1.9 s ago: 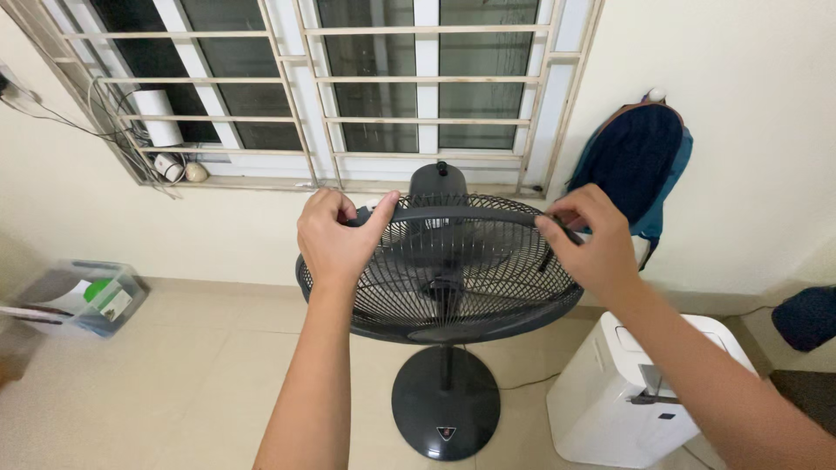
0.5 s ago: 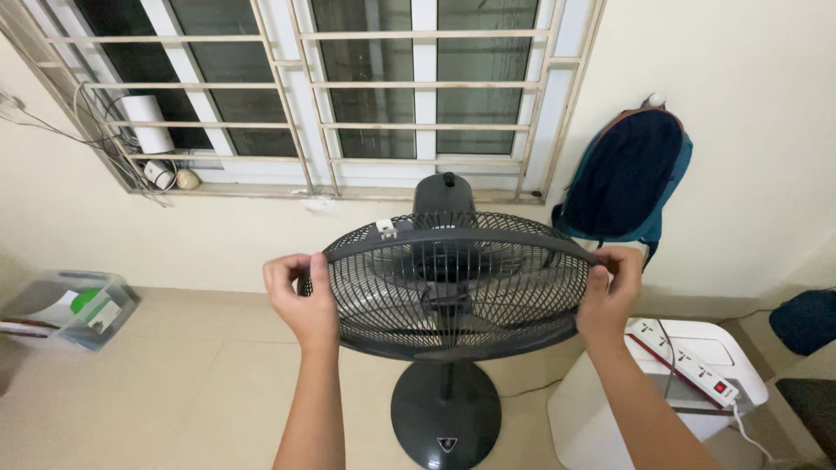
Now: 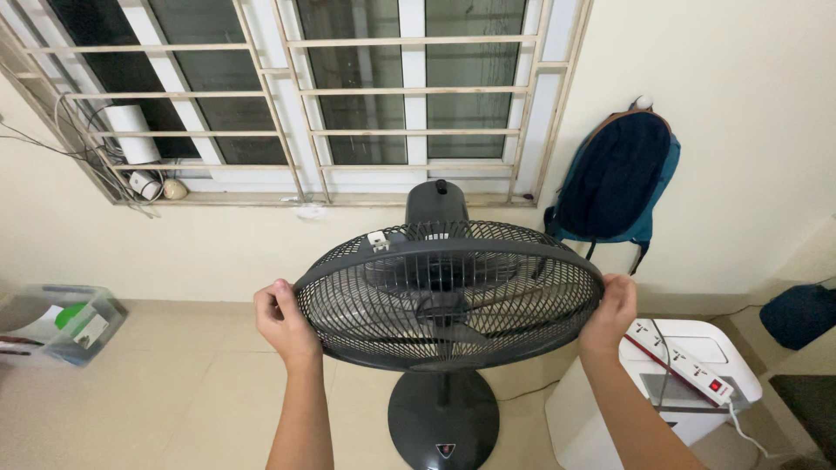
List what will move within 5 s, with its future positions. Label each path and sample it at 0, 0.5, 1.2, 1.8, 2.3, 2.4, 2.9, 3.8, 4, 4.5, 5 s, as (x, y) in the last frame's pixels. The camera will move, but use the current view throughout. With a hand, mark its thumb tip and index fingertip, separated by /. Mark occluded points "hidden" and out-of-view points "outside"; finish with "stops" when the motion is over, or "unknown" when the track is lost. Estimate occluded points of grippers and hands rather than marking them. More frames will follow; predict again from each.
left hand: (280, 284)/(289, 290) (269, 296)/(288, 312) (270, 305)/(294, 305) (258, 307)/(285, 307) (275, 336)/(304, 306) (279, 337)/(308, 309) (276, 339)/(308, 324) (302, 333)/(325, 301) (297, 344)/(316, 303) (295, 352)/(312, 308) (316, 349)/(329, 319)
right hand: (624, 278)/(602, 282) (623, 270)/(597, 278) (620, 285)/(590, 281) (622, 285)/(596, 285) (615, 273)/(590, 266) (602, 271)/(597, 264) (605, 261)/(607, 262) (628, 297)/(585, 279) (637, 305)/(583, 280) (643, 311)/(582, 279) (630, 315)/(582, 284)

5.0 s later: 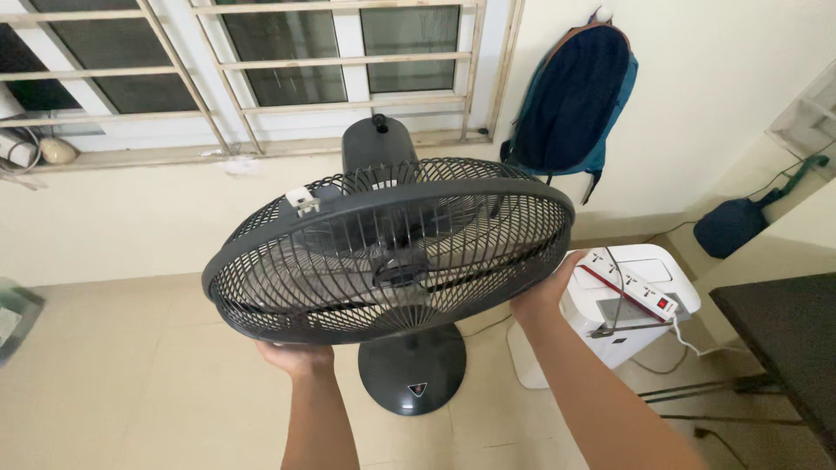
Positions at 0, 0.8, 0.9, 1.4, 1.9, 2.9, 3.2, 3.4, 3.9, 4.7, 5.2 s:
black pedestal fan with wire grille: (395, 261) (393, 260) (391, 262) (392, 250) (390, 228) (389, 232) (385, 233) (384, 234) (386, 236) (388, 263) (388, 253)
left hand: (252, 326)/(264, 290) (271, 321)/(288, 281) (269, 321)/(287, 279) (261, 318)/(274, 280) (251, 321)/(271, 280) (267, 324)/(311, 298) (261, 321)/(303, 310) (266, 324)/(307, 312) (279, 326)/(307, 312) (391, 115)/(324, 85) (404, 100)/(336, 103)
right hand: (587, 251)/(537, 223) (568, 262)/(531, 226) (570, 264)/(533, 227) (573, 271)/(527, 231) (570, 262)/(514, 253) (557, 184)/(553, 173) (546, 182)/(546, 167) (506, 178)/(541, 134) (422, 216)/(478, 73) (425, 134)/(461, 98) (426, 68)/(431, 86)

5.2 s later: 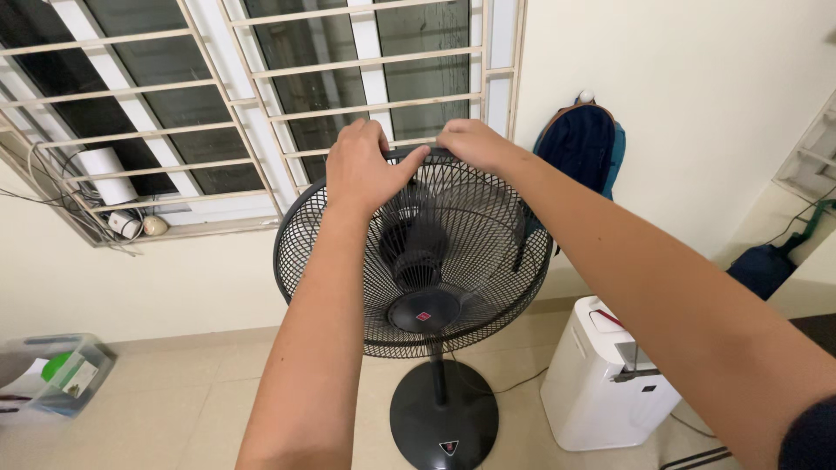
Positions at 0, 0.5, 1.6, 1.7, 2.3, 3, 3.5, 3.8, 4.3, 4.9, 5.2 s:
left hand: (423, 155)/(381, 159) (423, 151)/(372, 158) (405, 149)/(374, 166) (405, 149)/(374, 166) (397, 149)/(366, 167) (451, 180)/(405, 160) (397, 155)/(356, 168) (387, 149)/(359, 166) (394, 154)/(357, 170) (379, 153)/(358, 173) (366, 155)/(358, 175)
right hand: (439, 138)/(444, 150) (427, 147)/(444, 160) (437, 162)/(436, 161) (436, 161)/(434, 159) (467, 155)/(468, 164) (474, 161)/(471, 181) (427, 149)/(429, 157) (408, 156)/(407, 161) (405, 167)/(396, 172) (403, 171)/(399, 183) (403, 176)/(396, 186)

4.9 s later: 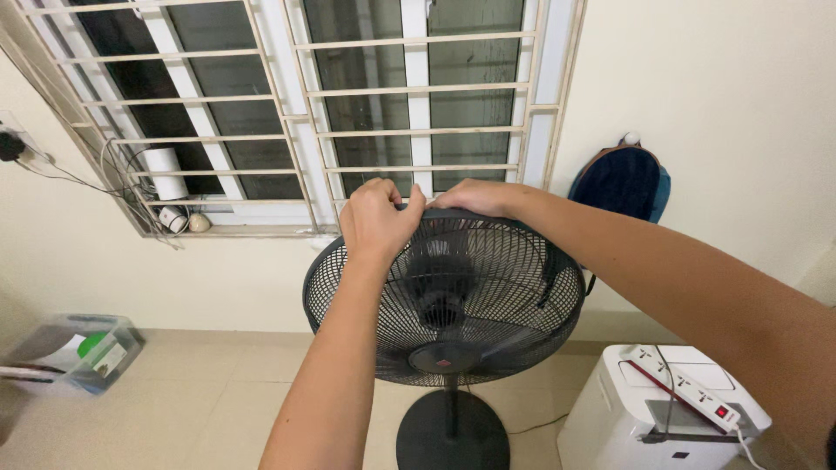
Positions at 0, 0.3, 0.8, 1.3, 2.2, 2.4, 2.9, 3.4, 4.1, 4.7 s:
left hand: (418, 190)/(395, 208) (404, 191)/(395, 210) (410, 189)/(394, 211) (413, 183)/(395, 207) (338, 243)/(324, 258) (330, 245)/(323, 260) (332, 251)/(321, 262) (343, 252)/(323, 266) stops
right hand: (438, 206)/(432, 217) (438, 210)/(429, 219) (441, 208)/(429, 214) (441, 196)/(442, 200) (543, 246)/(565, 243) (544, 245)/(565, 244) (543, 244)/(563, 242) (518, 222)/(543, 195) (364, 232)/(359, 234) (362, 242)/(358, 244)

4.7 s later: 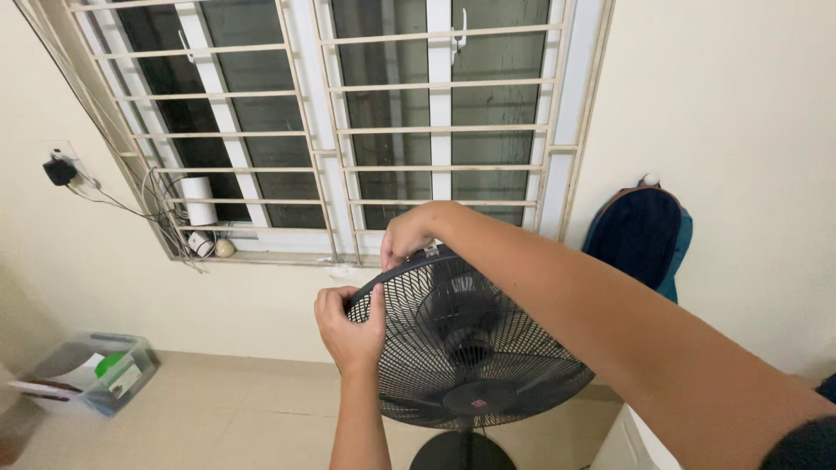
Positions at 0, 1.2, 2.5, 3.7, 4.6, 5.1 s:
left hand: (378, 287)/(358, 299) (381, 286)/(361, 299) (382, 286)/(360, 303) (374, 281)/(354, 298) (386, 273)/(364, 275) (420, 263)/(386, 273)
right hand: (395, 271)/(390, 272) (383, 268)/(388, 272) (377, 280)/(402, 277) (377, 278)/(395, 274) (382, 269)/(380, 276) (383, 269)/(388, 273)

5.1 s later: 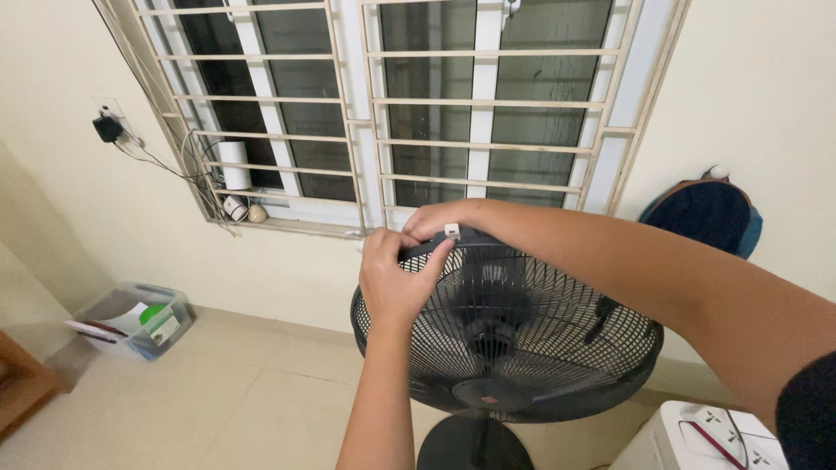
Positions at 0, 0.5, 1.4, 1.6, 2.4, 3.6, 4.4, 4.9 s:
left hand: (448, 245)/(412, 252) (448, 248)/(409, 247) (454, 252)/(406, 260) (442, 249)/(406, 261) (410, 244)/(403, 255) (602, 276)/(569, 247) (614, 296)/(587, 260) (597, 290)/(573, 263)
right hand: (409, 247)/(414, 251) (406, 244)/(409, 252) (405, 247)/(411, 257) (407, 250)/(416, 255) (410, 230)/(415, 222) (586, 254)/(581, 263) (572, 256)/(586, 273) (557, 248)/(562, 267)

